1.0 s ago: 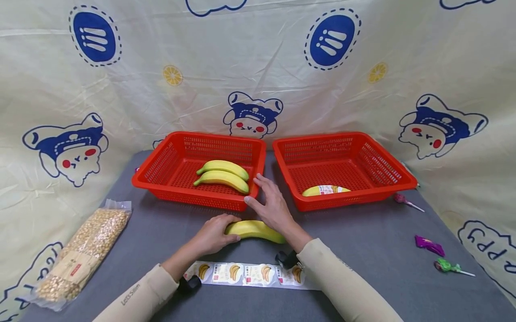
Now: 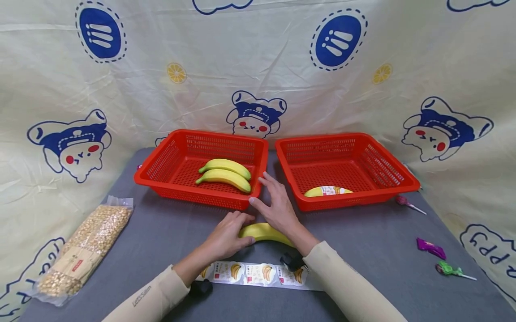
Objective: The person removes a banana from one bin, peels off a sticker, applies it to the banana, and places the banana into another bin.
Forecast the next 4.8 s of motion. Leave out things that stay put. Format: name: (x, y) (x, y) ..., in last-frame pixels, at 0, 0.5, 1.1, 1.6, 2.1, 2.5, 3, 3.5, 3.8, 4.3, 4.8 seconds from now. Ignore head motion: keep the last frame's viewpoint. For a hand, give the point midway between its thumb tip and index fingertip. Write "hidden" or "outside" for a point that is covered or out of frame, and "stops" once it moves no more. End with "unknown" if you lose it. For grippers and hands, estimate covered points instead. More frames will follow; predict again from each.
banana label sticker: (293, 276) (293, 276) (293, 276) (293, 276) (293, 276) (292, 278) (292, 278) (305, 279) (291, 269) (279, 264) (274, 252)
left hand: (264, 229) (271, 259) (274, 272) (274, 275) (274, 275) (273, 275) (274, 275) (274, 274) (285, 265) (283, 262) (276, 253)
right hand: (264, 189) (288, 235) (301, 268) (302, 272) (303, 275) (302, 271) (307, 274) (314, 272) (303, 263) (294, 262) (288, 247)

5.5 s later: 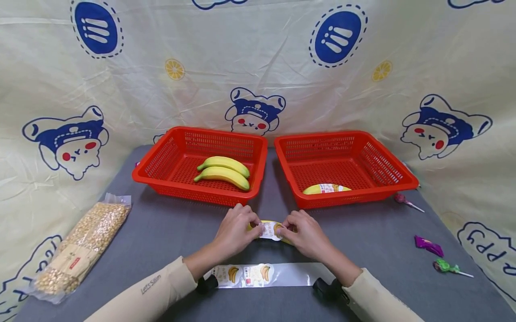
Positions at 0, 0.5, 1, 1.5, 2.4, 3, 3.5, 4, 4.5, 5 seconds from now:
right hand: (288, 232) (286, 231) (287, 229) (286, 229) (284, 228) (280, 228) (285, 229) (289, 230) (286, 230) (277, 229)

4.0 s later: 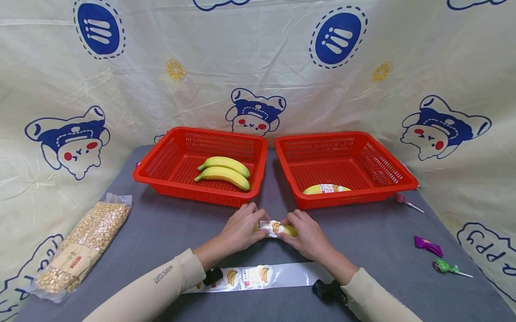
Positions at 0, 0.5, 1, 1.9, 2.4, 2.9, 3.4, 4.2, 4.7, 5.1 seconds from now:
left hand: (276, 227) (269, 228) (268, 228) (274, 229) (269, 228) (268, 227) (266, 228) (263, 230) stops
right hand: (290, 230) (286, 230) (277, 229) (284, 230) (284, 231) (278, 229) (288, 231) (313, 218) (350, 198) (353, 195)

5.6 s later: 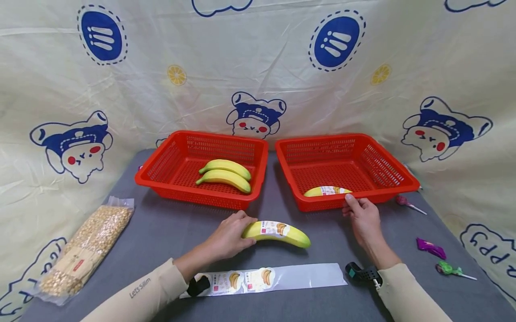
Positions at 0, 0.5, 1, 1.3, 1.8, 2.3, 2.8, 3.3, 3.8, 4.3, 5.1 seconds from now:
yellow banana: (272, 230) (309, 174) (337, 155) (334, 169) (331, 181) (328, 178) stops
banana label sticker: (275, 229) (305, 172) (333, 154) (334, 166) (331, 178) (328, 177) stops
left hand: (266, 229) (295, 181) (322, 165) (323, 174) (322, 184) (321, 185) (324, 179) (315, 182) (258, 174) (227, 158) (228, 151)
right hand: (353, 196) (353, 196) (353, 196) (353, 196) (353, 196) (353, 196) (353, 196) (352, 198) (324, 208) (273, 205) (259, 187)

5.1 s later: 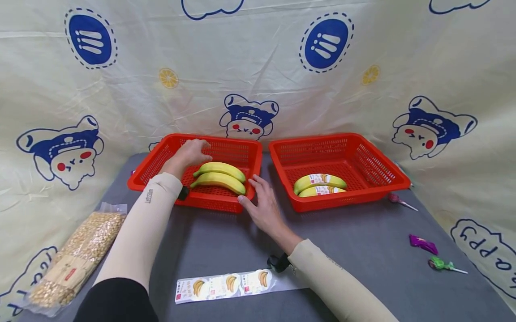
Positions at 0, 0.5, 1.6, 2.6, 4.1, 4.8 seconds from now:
yellow banana: (219, 180) (219, 180) (220, 183) (212, 167) (260, 231) (261, 232)
left hand: (221, 153) (222, 166) (221, 181) (204, 175) (260, 230) (256, 250)
right hand: (253, 189) (253, 189) (253, 189) (253, 189) (255, 189) (272, 226)

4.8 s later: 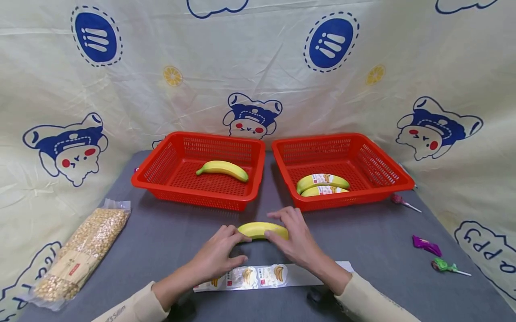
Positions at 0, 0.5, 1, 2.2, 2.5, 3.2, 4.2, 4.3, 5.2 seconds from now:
banana label sticker: (272, 276) (272, 276) (272, 276) (270, 279) (280, 285) (270, 256) (268, 230) (268, 229) (265, 232)
left hand: (258, 249) (262, 276) (261, 276) (260, 276) (261, 276) (277, 255) (268, 225) (267, 225) (266, 229)
right hand: (275, 225) (286, 269) (284, 273) (288, 275) (291, 278) (284, 255) (283, 231) stops

